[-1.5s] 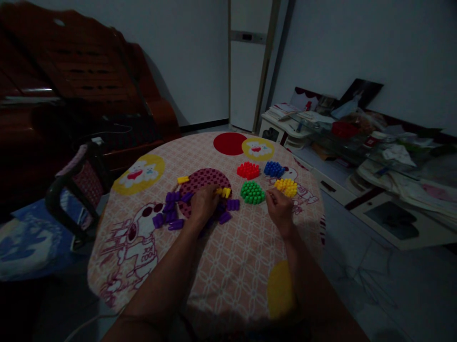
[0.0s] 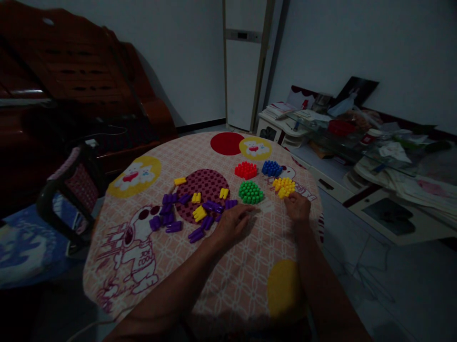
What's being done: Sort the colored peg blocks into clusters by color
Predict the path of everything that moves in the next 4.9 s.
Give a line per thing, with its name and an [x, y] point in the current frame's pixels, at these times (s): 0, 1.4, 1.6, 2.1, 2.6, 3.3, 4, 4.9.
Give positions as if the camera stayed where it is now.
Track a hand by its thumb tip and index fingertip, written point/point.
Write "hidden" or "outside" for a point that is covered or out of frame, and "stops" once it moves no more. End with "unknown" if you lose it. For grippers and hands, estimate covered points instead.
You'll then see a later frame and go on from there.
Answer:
yellow peg block: [196, 198] [196, 198] [195, 196] [204, 188] [243, 208] [273, 198] [279, 191] hidden
left hand: [248, 217]/[255, 209] [225, 200]/[230, 196] [201, 194]/[202, 187] [208, 194]/[207, 182] [250, 214]/[249, 205] [250, 216]/[253, 213] [248, 217]/[255, 216] [199, 216]/[198, 214]
right hand: [286, 198]/[285, 199] [289, 198]/[288, 202] [289, 198]/[288, 202] [281, 198]/[279, 202] [248, 213]/[244, 205] [276, 199]/[276, 200] [281, 193]/[281, 192] [280, 194]/[277, 194]

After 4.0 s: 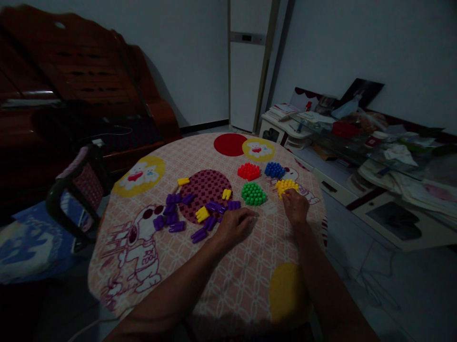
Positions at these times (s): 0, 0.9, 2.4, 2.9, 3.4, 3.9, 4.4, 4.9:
yellow peg block: [201, 215] [204, 216] [279, 187] [280, 187] hidden hidden hidden hidden
yellow peg block: [183, 181] [183, 181] [183, 181] [183, 181] [183, 181] [186, 182] [238, 197] [256, 211]
left hand: [251, 218]/[258, 217] [202, 216]/[202, 215] [245, 209]/[245, 208] [244, 209]/[243, 208] [211, 190]/[212, 187] [188, 186]/[187, 183] [237, 201]/[238, 195] [260, 216]/[255, 212]
right hand: [284, 195]/[284, 194] [283, 196]/[281, 195] [279, 189]/[279, 192] [278, 190]/[280, 191] [281, 192]/[282, 196] [259, 211]/[257, 214] [257, 209]/[254, 204] [257, 213]/[256, 206]

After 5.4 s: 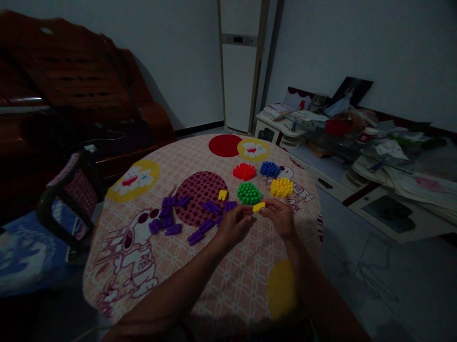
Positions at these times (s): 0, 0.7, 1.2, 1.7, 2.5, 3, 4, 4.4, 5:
yellow peg block: [258, 206] [291, 193] [289, 193] hidden hidden hidden hidden hidden hidden
yellow peg block: [223, 195] [223, 195] [223, 195] [224, 193] [249, 209] [280, 200] [285, 196] hidden hidden
left hand: [257, 219]/[253, 213] [252, 221]/[254, 217] [251, 220]/[254, 218] [225, 195]/[230, 190] [252, 210]/[250, 207] [265, 222]/[264, 217] [259, 223]/[264, 218] [258, 224]/[263, 224] [206, 205]/[208, 195]
right hand: [261, 209]/[261, 203] [290, 196]/[291, 194] [289, 196]/[292, 188] [296, 194]/[295, 190] [259, 215]/[254, 205] [281, 203]/[278, 202] [285, 199]/[284, 199] [263, 217]/[261, 216] [247, 223]/[245, 224]

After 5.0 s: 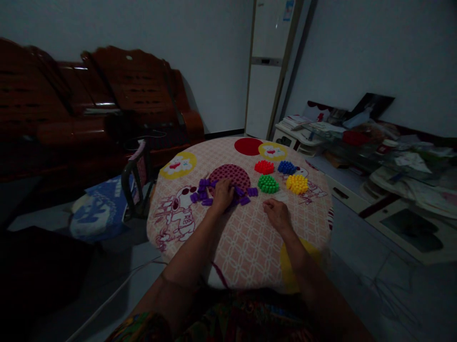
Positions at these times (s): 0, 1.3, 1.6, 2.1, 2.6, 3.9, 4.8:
purple peg block: [231, 188] [266, 194] [283, 198] [283, 198] [282, 199] [277, 201] [277, 201]
purple peg block: hidden hidden [253, 198] [257, 198] hidden [282, 202] [282, 202]
left hand: [232, 188]/[234, 181] [253, 193]/[247, 198] [255, 196]/[253, 198] [256, 198]/[256, 196] unknown
right hand: [265, 205]/[262, 207] [269, 194]/[268, 200] [283, 198]/[285, 202] [283, 200]/[285, 199] [284, 198]/[281, 202] [289, 196]/[286, 205] [287, 198]/[286, 203]

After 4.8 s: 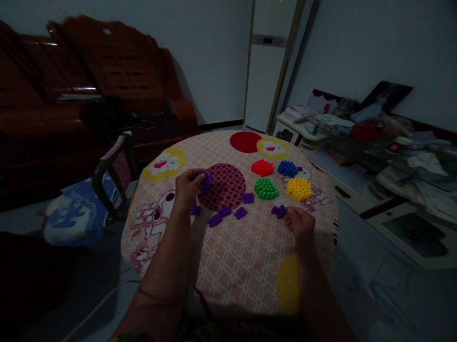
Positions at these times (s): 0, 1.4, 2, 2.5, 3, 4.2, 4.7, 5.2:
purple peg block: [248, 198] [248, 198] [248, 198] [248, 198] hidden [266, 215] stops

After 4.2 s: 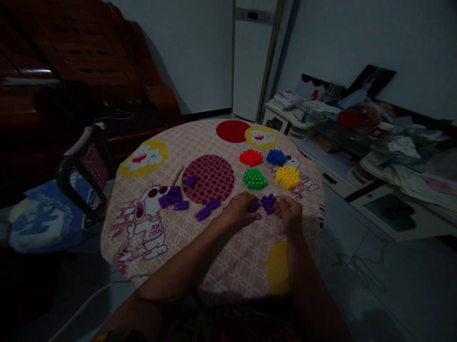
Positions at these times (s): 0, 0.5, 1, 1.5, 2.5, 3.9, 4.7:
purple peg block: hidden hidden hidden [175, 193] hidden [229, 195] [281, 204]
left hand: [259, 216]/[259, 204] [256, 213]/[257, 209] [260, 216]/[261, 205] [264, 215]/[259, 203] [197, 179]/[193, 172] [233, 190]/[236, 186] [232, 182]/[234, 180]
right hand: [277, 198]/[274, 201] [277, 198]/[274, 201] [277, 198]/[274, 201] [277, 198]/[274, 201] [277, 199]/[274, 202] [288, 197]/[285, 195] [285, 201]/[283, 201]

